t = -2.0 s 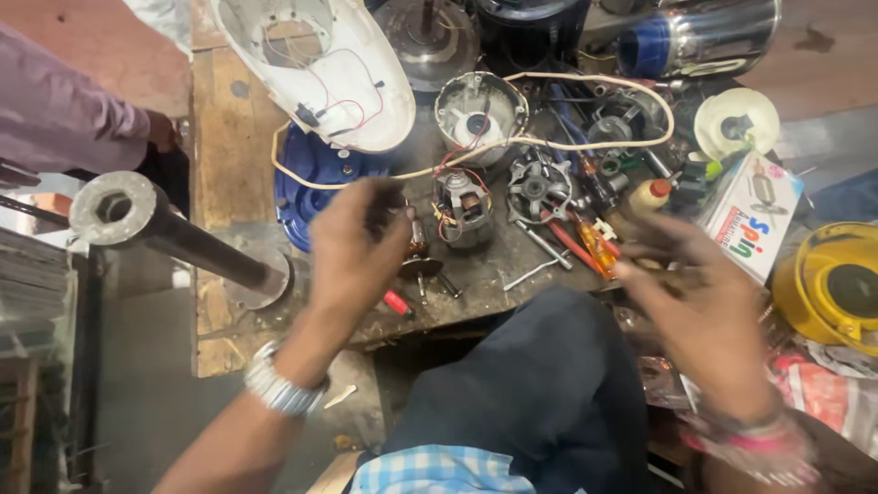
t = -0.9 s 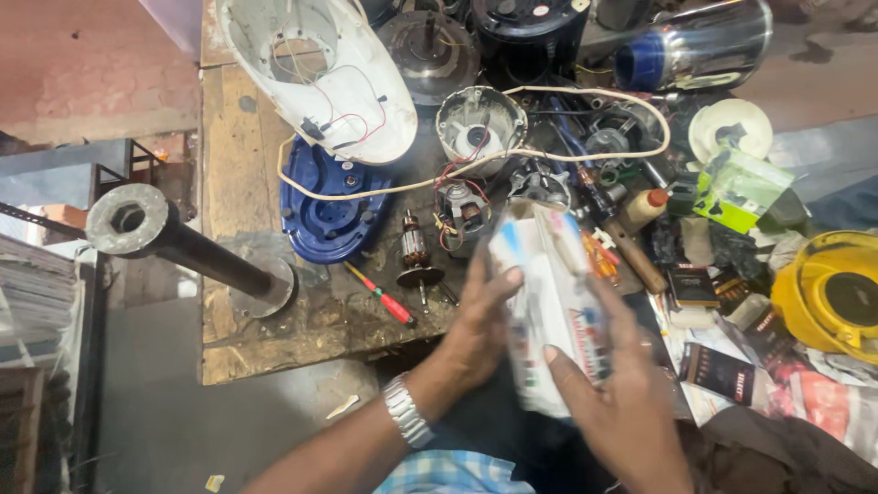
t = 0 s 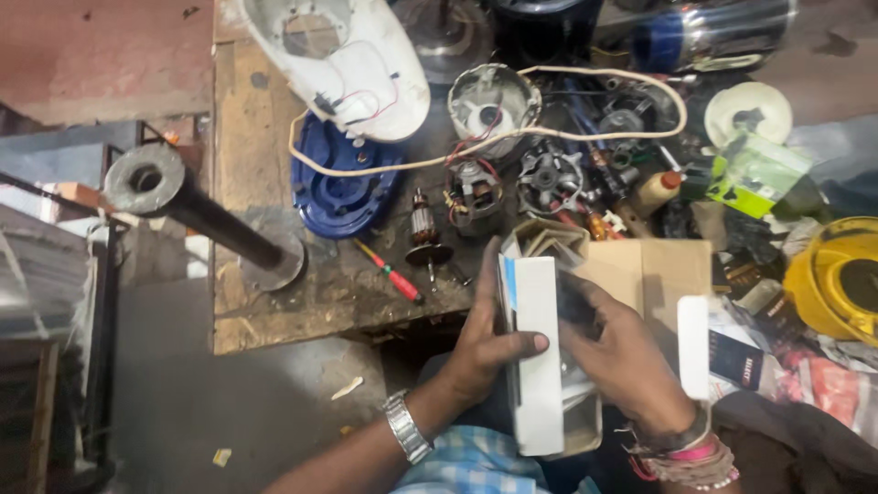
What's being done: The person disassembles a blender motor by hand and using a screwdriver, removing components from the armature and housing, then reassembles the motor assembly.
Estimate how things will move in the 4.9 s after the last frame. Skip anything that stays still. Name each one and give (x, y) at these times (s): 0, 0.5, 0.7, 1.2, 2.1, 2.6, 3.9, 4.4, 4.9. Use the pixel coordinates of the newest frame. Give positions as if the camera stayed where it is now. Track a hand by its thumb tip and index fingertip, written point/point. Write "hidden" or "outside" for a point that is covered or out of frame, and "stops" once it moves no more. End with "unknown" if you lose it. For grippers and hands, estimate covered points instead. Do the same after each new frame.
white Spin cardboard box: (556, 343) (507, 330) (501, 327) (544, 298) (731, 195) stops
clear plastic bag: (548, 274) (620, 309) (721, 290) (613, 432) (732, 413) (527, 258) (493, 225) (499, 231) (499, 237)
blue armature with white fan: hidden (626, 303) (690, 293) (614, 420) (703, 413) (528, 256) (540, 224) (542, 234) (533, 236)
left hand: (537, 341)/(497, 239) (456, 271)/(445, 240) (453, 268)/(441, 239) (482, 262)/(461, 240) (694, 265)/(675, 233) (464, 274)/(466, 271) (406, 237)/(419, 249) (387, 217)/(386, 219) (396, 218)/(402, 226)
right hand: (550, 325)/(555, 282) (615, 317)/(618, 285) (741, 287)/(730, 285) (588, 415)/(618, 357) (758, 369)/(724, 351) (561, 234)/(552, 215) (590, 205)/(571, 196) (589, 217)/(578, 201) (578, 216)/(567, 199)

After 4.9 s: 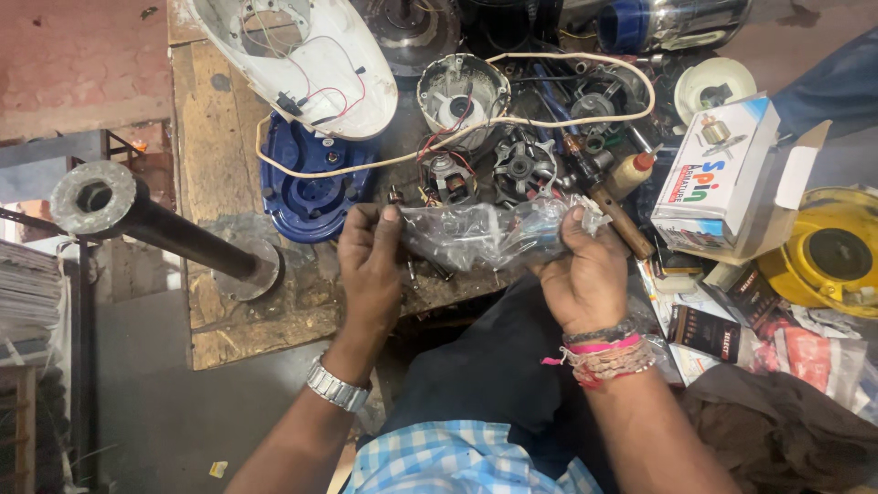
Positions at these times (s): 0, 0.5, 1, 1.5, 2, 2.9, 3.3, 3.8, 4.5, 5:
white Spin cardboard box: (723, 178) (723, 178) (723, 178) (723, 178) (723, 178) (697, 169) (727, 189) stops
clear plastic bag: (497, 233) (498, 234) (493, 242) (480, 261) outside (768, 145) (778, 190) stops
blue armature with white fan: (530, 229) (538, 215) (517, 231) (490, 251) (460, 248) (440, 232) (454, 235) (475, 234) (501, 246) (513, 220)
old grey armature with dark fan: (399, 219) (399, 219) (399, 219) (399, 219) (399, 219) (399, 219) (399, 219) (399, 219) (412, 214) (438, 216)
left hand: (390, 214)/(396, 222) (419, 257)/(441, 239) (454, 271)/(464, 241) (430, 287)/(438, 305) (412, 284)/(425, 305) (403, 276)/(417, 294) (436, 289)/(442, 300) (479, 299)/(490, 292) (425, 222)/(382, 203) (421, 228)/(431, 213)
right hand: (576, 208)/(564, 190) (596, 192)/(574, 179) (560, 205)/(543, 183) (572, 184)/(547, 188) (775, 161)/(787, 148) (728, 183)/(731, 172) (758, 171)/(791, 126) (505, 236)/(477, 238) (519, 245)/(502, 227) (540, 218)/(514, 209)

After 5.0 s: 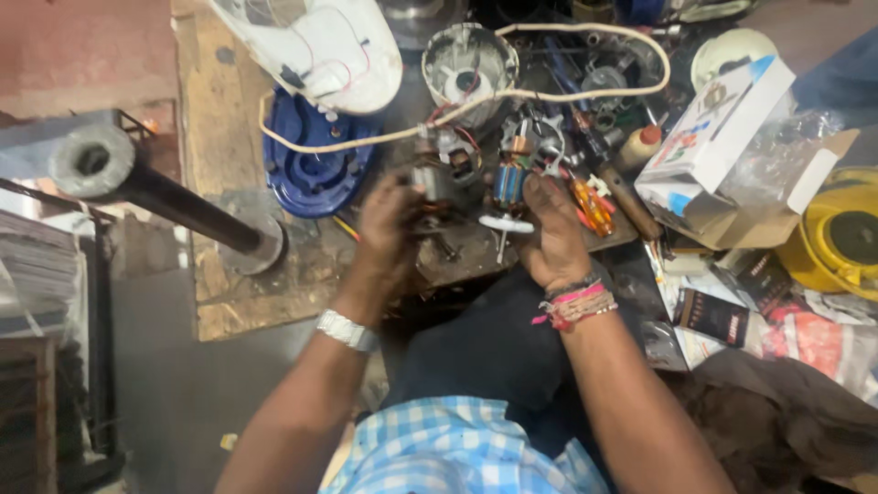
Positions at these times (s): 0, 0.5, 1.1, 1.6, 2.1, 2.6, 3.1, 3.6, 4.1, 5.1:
blue armature with white fan: (509, 185) (513, 182) (514, 184) (491, 216) (479, 225) (515, 203) (509, 191) (506, 190) (536, 186) (529, 189)
old grey armature with dark fan: (431, 182) (460, 185) (462, 185) (443, 195) (447, 201) (414, 214) (415, 248) (411, 249) (373, 192) (390, 193)
left hand: (413, 196)/(424, 180) (445, 191)/(453, 166) (448, 187)/(456, 164) (422, 192)/(438, 187) (432, 194)/(448, 187) (394, 206)/(412, 191) (396, 240)/(420, 225) (392, 245)/(416, 220) (381, 208)/(371, 171) (400, 207)/(388, 170)
right hand: (536, 182)/(510, 174) (531, 177)/(526, 164) (532, 180)/(519, 168) (486, 235)/(483, 215) (472, 237)/(461, 228) (497, 214)/(506, 196) (513, 210)/(490, 182) (504, 205)/(491, 180) (529, 196)/(541, 171) (520, 197)/(533, 175)

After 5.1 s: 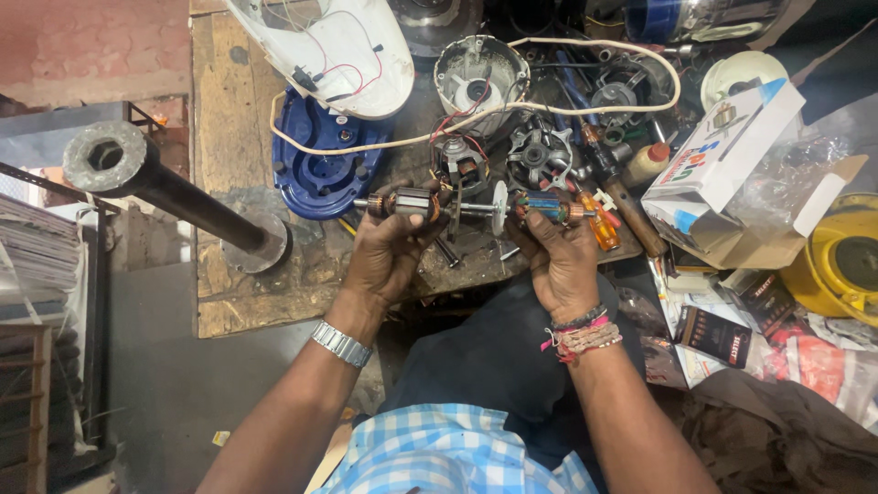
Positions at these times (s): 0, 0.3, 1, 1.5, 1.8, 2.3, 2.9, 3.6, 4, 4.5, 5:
blue armature with white fan: (543, 209) (543, 208) (542, 207) (542, 209) (541, 208) (543, 212) (533, 228) (520, 229) (476, 222) (532, 175) (579, 209)
old grey armature with dark fan: (412, 204) (410, 204) (410, 205) (410, 205) (409, 204) (394, 203) (404, 180) (406, 174) stops
left hand: (417, 219)/(407, 182) (417, 219)/(405, 181) (418, 221)/(406, 182) (416, 220)/(403, 181) (416, 221)/(403, 181) (411, 207)/(395, 179) (426, 180)/(403, 186) (396, 150)/(388, 144) (476, 197)/(490, 187) (510, 183)/(509, 157) (479, 252)/(470, 228)
right hand: (534, 216)/(548, 196) (533, 215)/(546, 194) (532, 214)/(544, 191) (533, 215)/(548, 190) (532, 214)/(547, 190) (542, 216)/(553, 198) (548, 210)/(533, 195) (528, 210)/(518, 202) (489, 235)/(489, 192) (547, 221)/(558, 179) (617, 243)/(588, 214)

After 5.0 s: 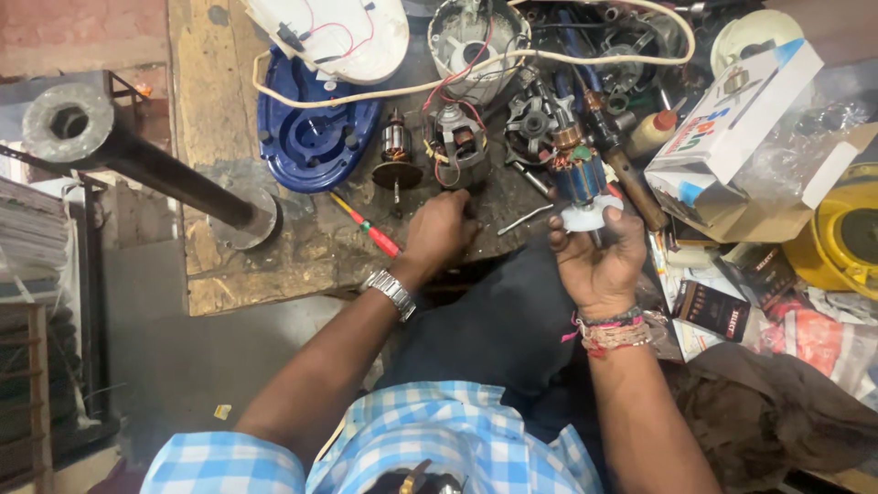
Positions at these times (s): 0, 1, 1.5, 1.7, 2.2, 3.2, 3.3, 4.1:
blue armature with white fan: (578, 178) (508, 173) (510, 178) (504, 178) (508, 180) (509, 158) (509, 158) (518, 162)
left hand: (475, 225)/(466, 200) (437, 121)/(437, 112) (461, 114)/(460, 133) (459, 113)/(460, 133) (474, 124)/(477, 135) (526, 190)/(508, 75) (525, 190)/(507, 77) (528, 197)/(518, 70)
right hand: (616, 212)/(587, 184) (535, 207)/(541, 158) (537, 211)/(534, 167) (518, 218)/(532, 169) (513, 224)/(543, 167) (550, 187)/(504, 191) (550, 185)/(505, 191) (558, 187)/(510, 194)

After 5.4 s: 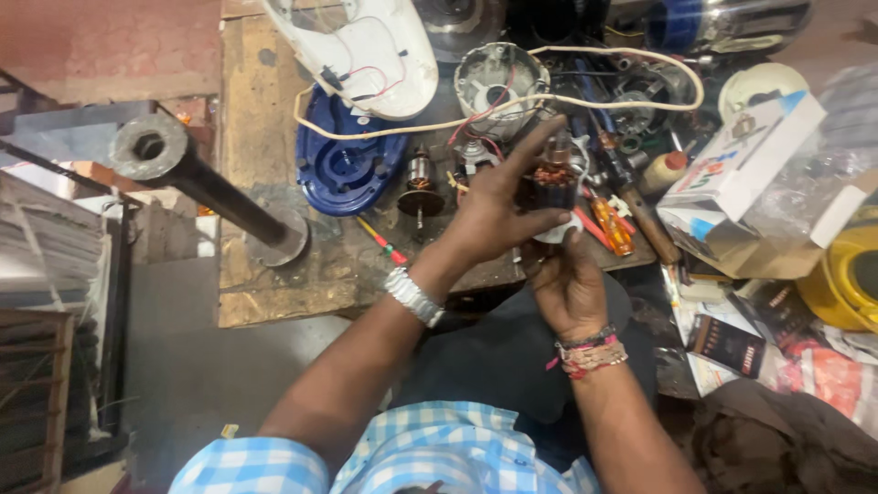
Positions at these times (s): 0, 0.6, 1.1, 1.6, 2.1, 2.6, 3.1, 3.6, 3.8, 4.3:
motor stator with bracket and red wires: (475, 165) (475, 165) (475, 165) (475, 165) (475, 165) (509, 206) (508, 208) (501, 205) (502, 203) (518, 84)
left hand: (566, 221)/(558, 112) (464, 213)/(454, 157) (469, 229)/(441, 165) (475, 221)/(434, 156) (495, 214)/(438, 123) (498, 239)/(475, 161) (494, 252)/(480, 161) (496, 243)/(483, 157) (499, 237)/(479, 156) (494, 128)/(447, 31)

